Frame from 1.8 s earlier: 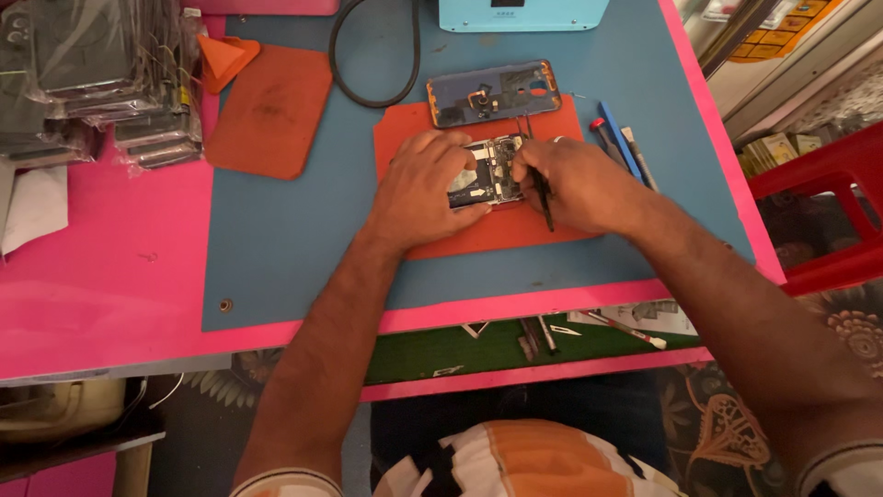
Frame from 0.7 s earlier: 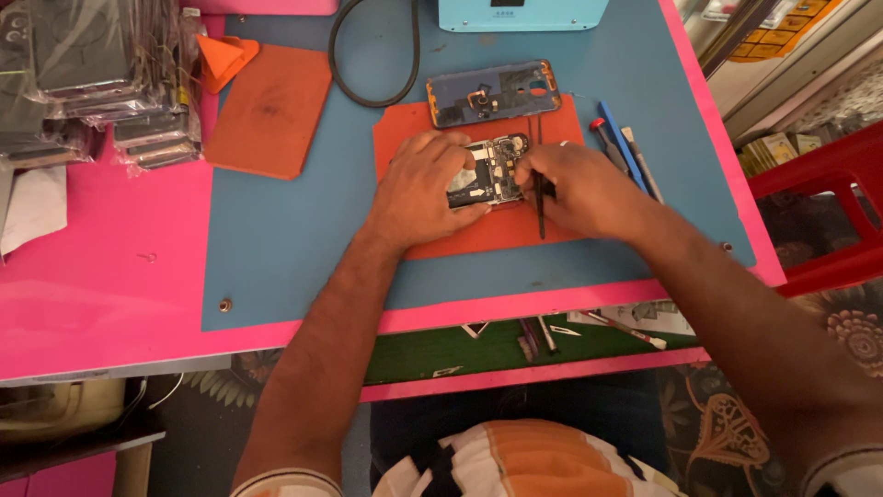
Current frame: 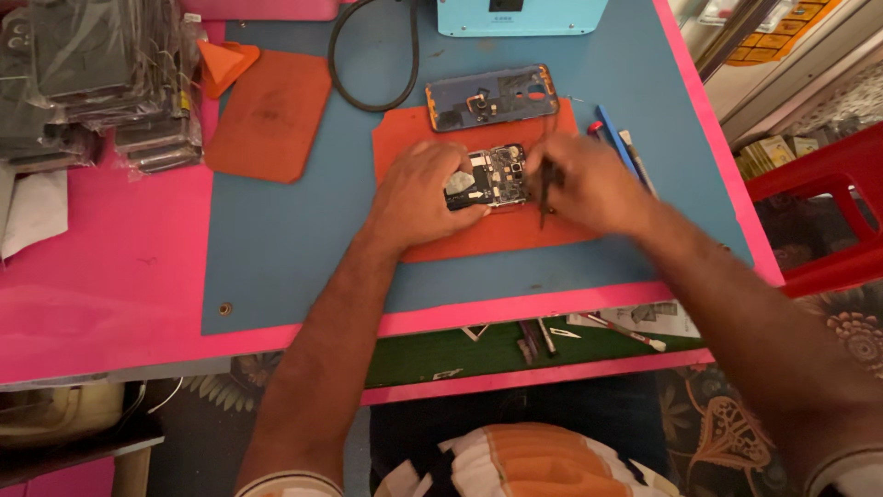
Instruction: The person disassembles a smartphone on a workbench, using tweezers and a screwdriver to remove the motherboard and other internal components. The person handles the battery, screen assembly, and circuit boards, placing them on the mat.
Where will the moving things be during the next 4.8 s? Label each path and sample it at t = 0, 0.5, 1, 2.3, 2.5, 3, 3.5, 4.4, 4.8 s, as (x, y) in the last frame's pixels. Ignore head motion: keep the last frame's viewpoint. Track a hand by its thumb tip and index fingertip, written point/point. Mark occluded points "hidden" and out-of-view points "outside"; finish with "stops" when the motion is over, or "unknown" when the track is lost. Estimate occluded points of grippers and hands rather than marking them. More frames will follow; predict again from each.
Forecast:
opened smartphone body: (470, 178) (473, 179) (472, 180) (475, 182) (476, 182) (484, 185) (486, 189) (492, 191) (506, 187)
black tweezers: (545, 175) (523, 60) (489, 63) (590, 196) (609, 188) stops
small silver metal bracket: hidden (506, 81) (478, 87) (471, 93) stops
left hand: (481, 210)/(464, 170) (486, 207)/(463, 170) (482, 202)/(463, 174) (485, 209)/(467, 166) (481, 196)/(466, 162) (481, 178)/(481, 170) (484, 169)/(482, 173) (486, 166)/(477, 168) (486, 173)/(487, 174)
right hand: (533, 186)/(537, 170) (527, 68)/(514, 53) (498, 81)/(486, 57) (556, 189)/(560, 175) (577, 175)/(583, 161) stops

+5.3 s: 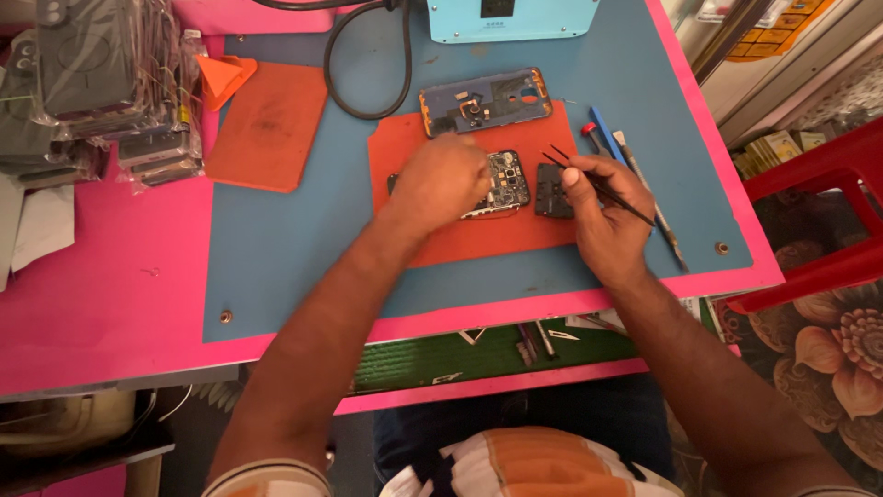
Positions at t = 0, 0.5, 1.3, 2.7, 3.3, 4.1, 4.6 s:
opened smartphone body: (494, 188) (469, 190) (468, 192) (464, 193) (464, 193) (486, 193) (468, 193)
left hand: (483, 176)/(475, 174) (470, 155)/(470, 150) (476, 162)/(473, 166) (472, 163)/(476, 165) (474, 163)/(481, 162) (491, 159)/(496, 157) (470, 166)/(496, 159)

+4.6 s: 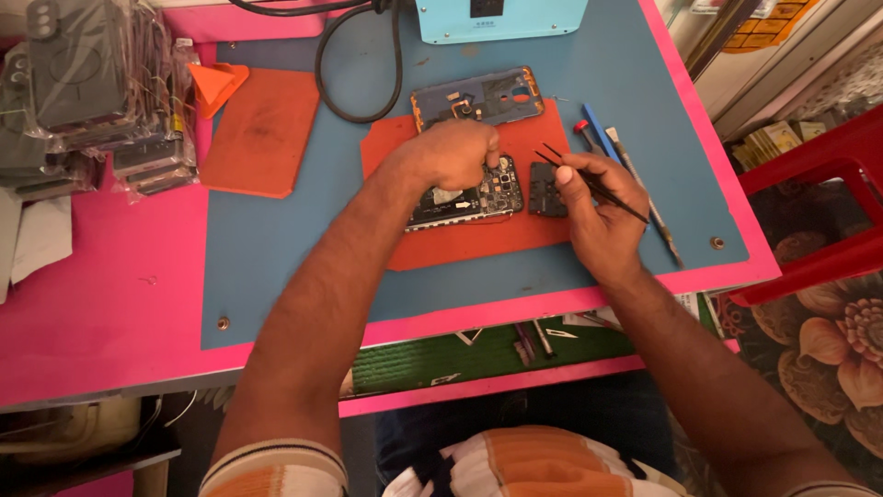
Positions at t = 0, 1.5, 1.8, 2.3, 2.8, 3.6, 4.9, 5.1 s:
opened smartphone body: (461, 197) (460, 191) (462, 176) stops
black tweezers: (593, 186) (571, 191) (561, 213) (549, 218) (544, 218) (534, 236) (614, 106) (607, 123)
left hand: (462, 171)/(487, 163) (459, 223)/(451, 162) (470, 206)/(451, 152) (474, 206)/(451, 156) (475, 208)/(452, 158) (474, 203)/(451, 164) (471, 213)/(445, 162) (470, 212)/(443, 161)
right hand: (563, 172)/(563, 161) (540, 188)/(540, 167) (527, 203)/(531, 187) (515, 208)/(522, 191) (512, 207)/(522, 194) (506, 213)/(502, 204) (612, 105)/(596, 86) (546, 135)/(540, 113)

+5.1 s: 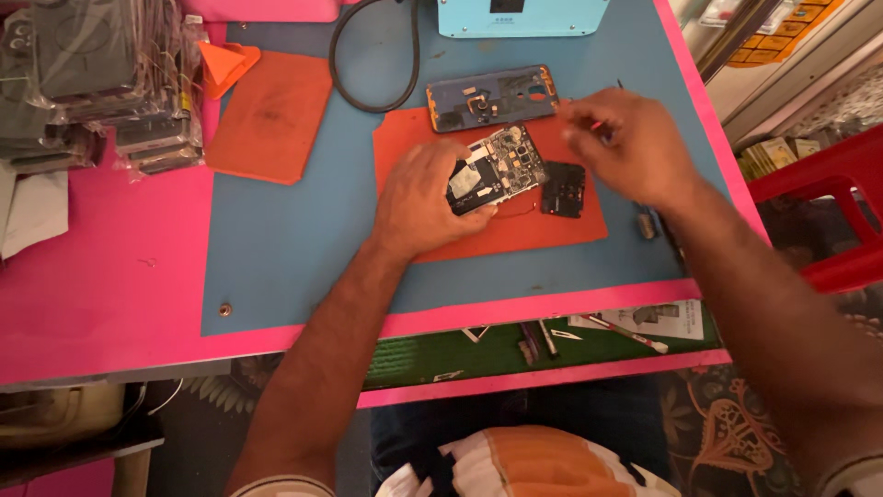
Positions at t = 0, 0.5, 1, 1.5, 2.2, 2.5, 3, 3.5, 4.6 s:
right hand: (569, 134)/(565, 112) (539, 158)/(532, 135) (530, 167)/(524, 147) (522, 168)/(530, 150) (508, 172)/(533, 149) (504, 176)/(531, 145) (523, 166)/(538, 144) (551, 132)/(532, 126) (548, 132)/(536, 135)

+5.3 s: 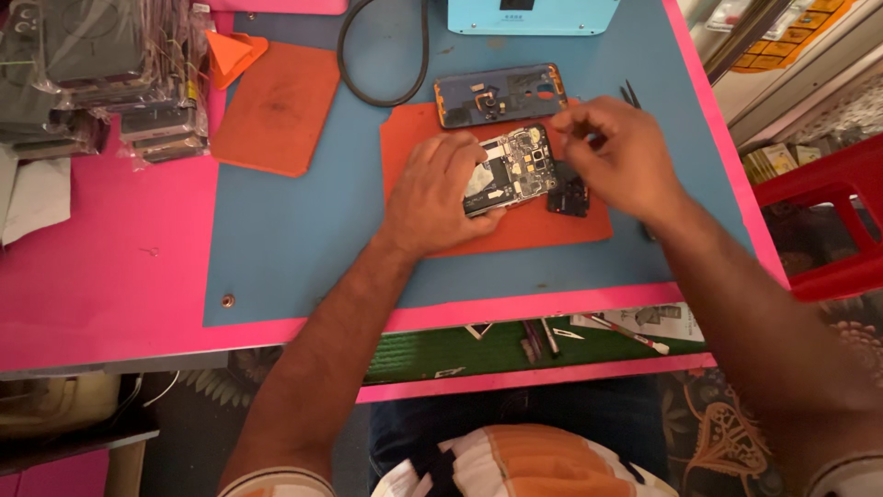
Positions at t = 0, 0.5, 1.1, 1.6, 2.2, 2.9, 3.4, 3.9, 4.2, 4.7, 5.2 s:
opened smartphone body: (494, 174) (494, 173) (494, 172) (496, 169) (495, 169) (492, 168) (495, 166) (498, 168) (494, 166) (491, 171) (491, 153)
black tweezers: (631, 97) (631, 97) (631, 97) (631, 97) (643, 122) (666, 165) (596, 186) (596, 184) (633, 168) (666, 161) (672, 215)
black plastic motherboard cover: (568, 193) (568, 193) (568, 193) (568, 193) (568, 193) (568, 193) (568, 193) (568, 193) (573, 184) (582, 179) (585, 193)
left hand: (495, 207)/(481, 153) (495, 207)/(481, 156) (495, 204)/(482, 151) (496, 201)/(480, 150) (498, 203)/(480, 151) (495, 202)/(475, 152) (497, 203)/(476, 149) (512, 209)/(488, 121) (501, 210)/(494, 136) (504, 214)/(496, 138) (497, 187)/(491, 127)
right hand: (571, 138)/(562, 121) (557, 177)/(558, 164) (559, 186)/(556, 165) (554, 183)/(549, 171) (640, 114)/(655, 105) (647, 142)/(656, 117) (566, 191)/(576, 166) (571, 187)/(574, 160) (590, 179)/(583, 156) (578, 183)/(586, 166) (576, 184)/(582, 167)

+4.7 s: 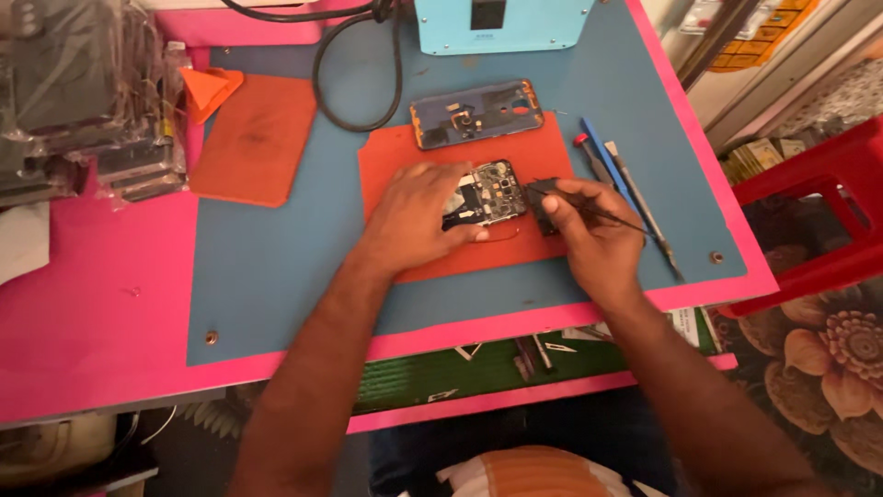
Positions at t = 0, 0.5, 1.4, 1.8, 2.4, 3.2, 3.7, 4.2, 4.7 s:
opened smartphone body: (468, 196) (467, 178) (468, 183) (468, 184) (469, 188) (454, 186) (455, 183) (452, 186) (470, 192)
black tweezers: (588, 208) (578, 212) (561, 242) (556, 243) (553, 238) (571, 245) (578, 151) (550, 161) (547, 159)
left hand: (484, 237)/(470, 163) (476, 210)/(465, 152) (480, 213)/(460, 155) (479, 215)/(461, 158) (495, 220)/(467, 160) (505, 214)/(492, 211) (507, 212)/(490, 211) (507, 212)/(486, 208) (484, 220)/(475, 173)
right hand: (554, 202)/(560, 185) (552, 204)/(556, 186) (541, 233)/(537, 217) (540, 238)/(535, 223) (540, 237)/(535, 219) (553, 239)/(550, 224) (541, 198)/(565, 171) (526, 197)/(534, 175) (525, 207)/(536, 185)

